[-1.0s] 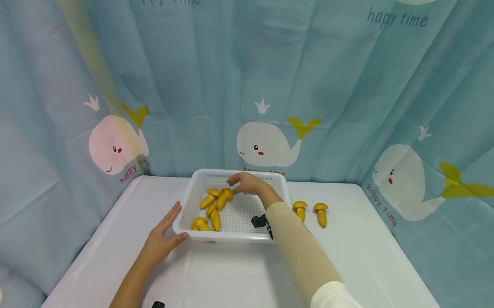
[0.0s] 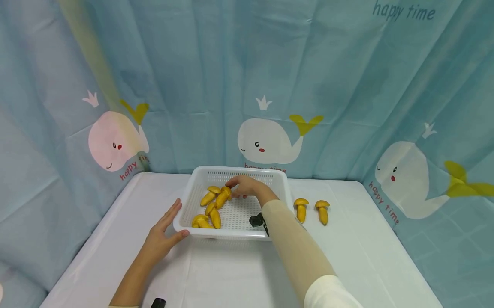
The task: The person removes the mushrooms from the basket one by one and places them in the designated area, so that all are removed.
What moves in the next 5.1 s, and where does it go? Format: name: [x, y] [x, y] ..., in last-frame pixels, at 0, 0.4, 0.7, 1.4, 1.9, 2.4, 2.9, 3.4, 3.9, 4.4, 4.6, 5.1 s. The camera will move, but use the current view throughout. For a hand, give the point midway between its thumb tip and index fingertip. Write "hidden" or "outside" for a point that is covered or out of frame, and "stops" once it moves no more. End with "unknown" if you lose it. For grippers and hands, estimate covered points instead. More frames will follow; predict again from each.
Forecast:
yellow toy mushroom: [223, 197] [222, 197] [224, 197] [223, 181] [232, 180] [246, 187] [266, 194] [293, 201] [319, 208] [330, 206] [334, 204] [348, 204]
right hand: [222, 193] [219, 193] [219, 191] [217, 174] [227, 170] [243, 178] [264, 187] [294, 194] [320, 200] [333, 198] [336, 197] [348, 196]

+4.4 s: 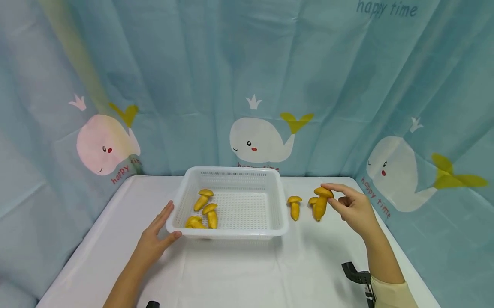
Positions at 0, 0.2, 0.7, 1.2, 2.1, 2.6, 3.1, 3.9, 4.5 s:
yellow toy mushroom: [321, 203] [324, 201] [339, 200] [343, 204] [341, 209] [339, 208] stops
right hand: [324, 195] [327, 193] [339, 192] [342, 195] [338, 201] [335, 200] [333, 199] [332, 193] [316, 170]

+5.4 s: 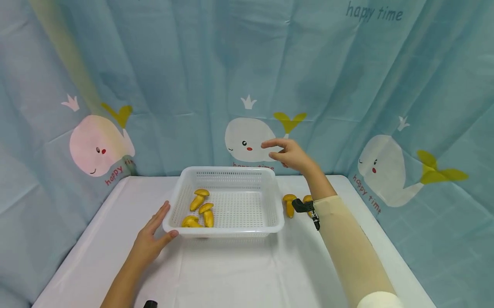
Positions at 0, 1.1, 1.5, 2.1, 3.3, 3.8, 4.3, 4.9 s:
yellow toy mushroom: [208, 215] [208, 215] [208, 215] [208, 215] [208, 215] [208, 215] [209, 214] [204, 201]
right hand: [260, 150] [209, 167] [203, 175] [198, 181] [201, 206] [200, 210] [199, 211] [195, 196]

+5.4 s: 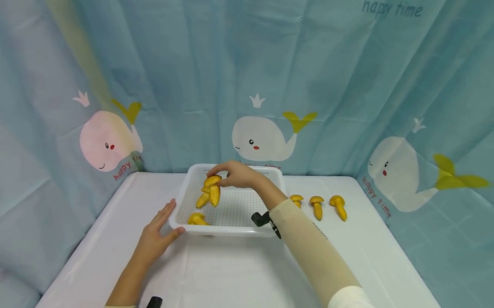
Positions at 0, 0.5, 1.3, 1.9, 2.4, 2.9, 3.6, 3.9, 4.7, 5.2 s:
yellow toy mushroom: [214, 189] [225, 190] [257, 205] [276, 217] [286, 215] [300, 215] [306, 222] [306, 224] [305, 232] [305, 235]
right hand: [206, 182] [219, 181] [254, 194] [273, 207] [283, 207] [295, 206] [301, 213] [300, 217] [298, 225] [298, 227]

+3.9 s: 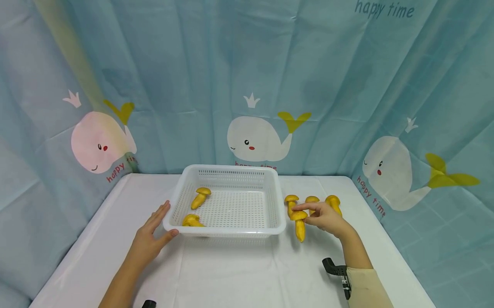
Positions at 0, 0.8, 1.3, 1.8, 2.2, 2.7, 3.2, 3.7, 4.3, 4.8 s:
yellow toy mushroom: [299, 225] [299, 233] [299, 235] [300, 235] [292, 233] stops
right hand: [296, 217] [294, 225] [294, 227] [294, 228] [295, 226] [296, 214] [281, 193] [245, 180] [207, 181] [187, 192]

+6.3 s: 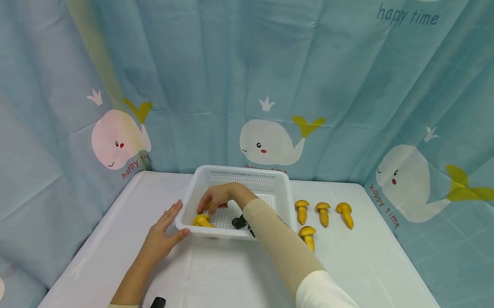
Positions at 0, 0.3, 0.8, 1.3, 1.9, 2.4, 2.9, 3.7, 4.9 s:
yellow toy mushroom: [203, 222] [203, 222] [206, 224] [207, 225] [206, 212] [209, 193] [224, 189] [253, 195] [307, 214]
right hand: [197, 217] [197, 220] [197, 224] [197, 226] [195, 208] [200, 189] [216, 184] [248, 188] [309, 208]

